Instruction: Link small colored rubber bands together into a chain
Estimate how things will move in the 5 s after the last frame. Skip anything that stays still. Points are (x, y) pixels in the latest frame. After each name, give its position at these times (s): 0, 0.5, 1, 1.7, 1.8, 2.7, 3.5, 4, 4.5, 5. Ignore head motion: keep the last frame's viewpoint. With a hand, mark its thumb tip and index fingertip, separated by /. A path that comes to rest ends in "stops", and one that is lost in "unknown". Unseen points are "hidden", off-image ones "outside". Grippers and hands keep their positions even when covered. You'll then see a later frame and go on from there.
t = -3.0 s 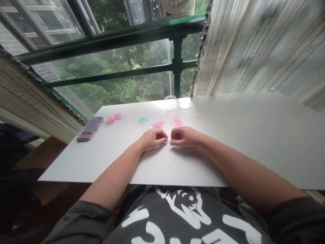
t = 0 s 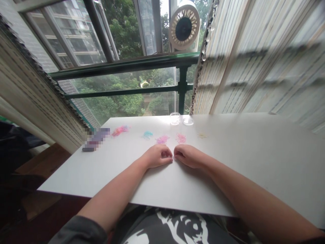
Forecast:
pink rubber band chain: (173, 158) (174, 156) (171, 152) (175, 154) (174, 155) (175, 154) (175, 152) stops
small pink rubber band: hidden hidden hidden hidden hidden hidden (127, 133) (167, 144) (173, 149) (173, 150)
left hand: (171, 161)/(171, 158) (171, 157)/(171, 155) (167, 151)/(168, 152) (142, 138)/(144, 135) (136, 138)/(135, 134) (135, 136)/(128, 133) (130, 135)/(129, 132) (164, 144)/(168, 144) (171, 150)/(175, 150) (171, 151)/(173, 151)

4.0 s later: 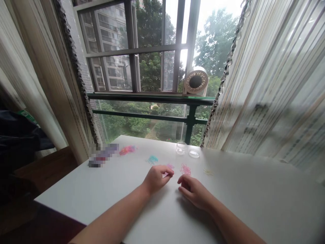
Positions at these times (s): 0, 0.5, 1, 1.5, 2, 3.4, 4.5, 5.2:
small pink rubber band: (173, 174) (179, 181) (179, 182) (179, 181) (179, 181) hidden hidden hidden
left hand: (171, 174)/(174, 174) (177, 182)/(181, 183) (177, 183)/(179, 183) (177, 183)/(179, 182) (177, 182)/(178, 181) (164, 169)/(165, 170) (140, 161)/(137, 157) (133, 159)/(124, 156)
right hand: (182, 189)/(180, 186) (182, 187)/(183, 189) (182, 186)/(182, 187) (182, 184)/(183, 186) (182, 182)/(183, 185) (184, 184)/(184, 188) stops

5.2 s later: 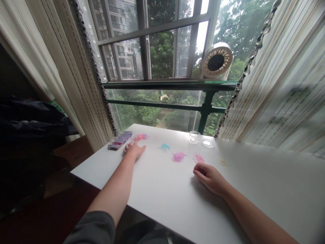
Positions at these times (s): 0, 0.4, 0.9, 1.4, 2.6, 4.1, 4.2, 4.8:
pink rubber band chain: (193, 171) (193, 171) (194, 170) (195, 169) (195, 167) (195, 166) (199, 164) (210, 159)
small orange-pink rubber band: hidden hidden (171, 149) (194, 166) (194, 168) hidden hidden hidden
left hand: (145, 145)/(137, 142) (145, 146)/(138, 142) (170, 150)/(171, 150) (195, 168)/(197, 167) (192, 170)/(194, 171) (191, 167)/(191, 167) (190, 166)/(189, 166) (185, 160)/(184, 161)
right hand: (195, 172)/(196, 176) (195, 172)/(196, 176) (195, 172)/(196, 174) (195, 172)/(196, 173) (197, 169)/(196, 171) (198, 168)/(198, 169) (202, 166)/(200, 167) (214, 162)/(209, 161)

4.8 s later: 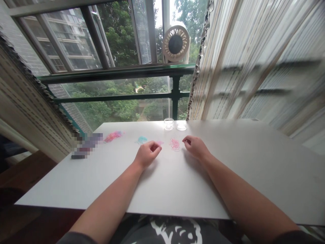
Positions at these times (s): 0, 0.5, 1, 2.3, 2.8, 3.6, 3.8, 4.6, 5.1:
small pink rubber band: hidden hidden hidden hidden (114, 137) (116, 136) (117, 136) (162, 148) (169, 152)
left hand: (160, 148)/(160, 150) (155, 149)/(153, 152) (124, 151)/(124, 151) (121, 139)/(119, 137) (114, 139)/(115, 137) (117, 137)/(117, 136) (117, 136)/(117, 135) (160, 148)/(163, 148) (166, 153)/(168, 154)
right hand: (186, 143)/(182, 143) (177, 154)/(182, 158) (177, 152)/(176, 153) (176, 151)/(180, 155) (177, 152)/(181, 156) (177, 153)/(180, 157) (177, 153)/(180, 156) (173, 153)/(172, 152) (171, 153)/(170, 154)

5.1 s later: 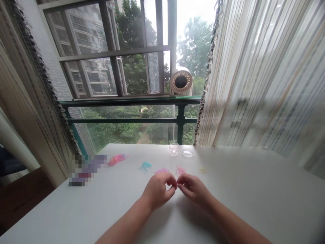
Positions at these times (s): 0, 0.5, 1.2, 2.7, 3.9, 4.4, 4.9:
left hand: (174, 187)/(176, 188) (171, 188)/(175, 189) (172, 189)/(173, 190) (158, 172)/(159, 172) (132, 168)/(129, 164) (134, 162)/(131, 160) (132, 162)/(130, 157)
right hand: (179, 187)/(178, 187) (180, 190)/(180, 192) (180, 190)/(180, 191) (182, 187)/(183, 189) (180, 196)/(191, 197) stops

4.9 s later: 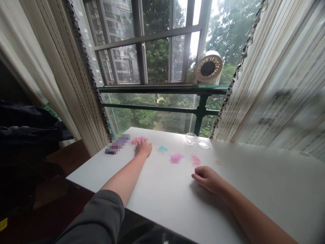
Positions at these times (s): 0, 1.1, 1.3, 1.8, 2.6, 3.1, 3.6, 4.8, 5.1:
small pale pink rubber band: hidden (190, 154) (191, 159) (192, 163) (192, 164) (192, 167) stops
left hand: (151, 144)/(149, 139) (189, 155)/(187, 152) (191, 159)/(189, 157) (192, 164)/(191, 163) (192, 165)/(191, 162) (192, 168)/(190, 165) stops
right hand: (193, 176)/(203, 180) (195, 172)/(193, 170) (196, 168)/(194, 161) (195, 167)/(193, 164) (196, 167)/(195, 169) (195, 171)/(195, 171) stops

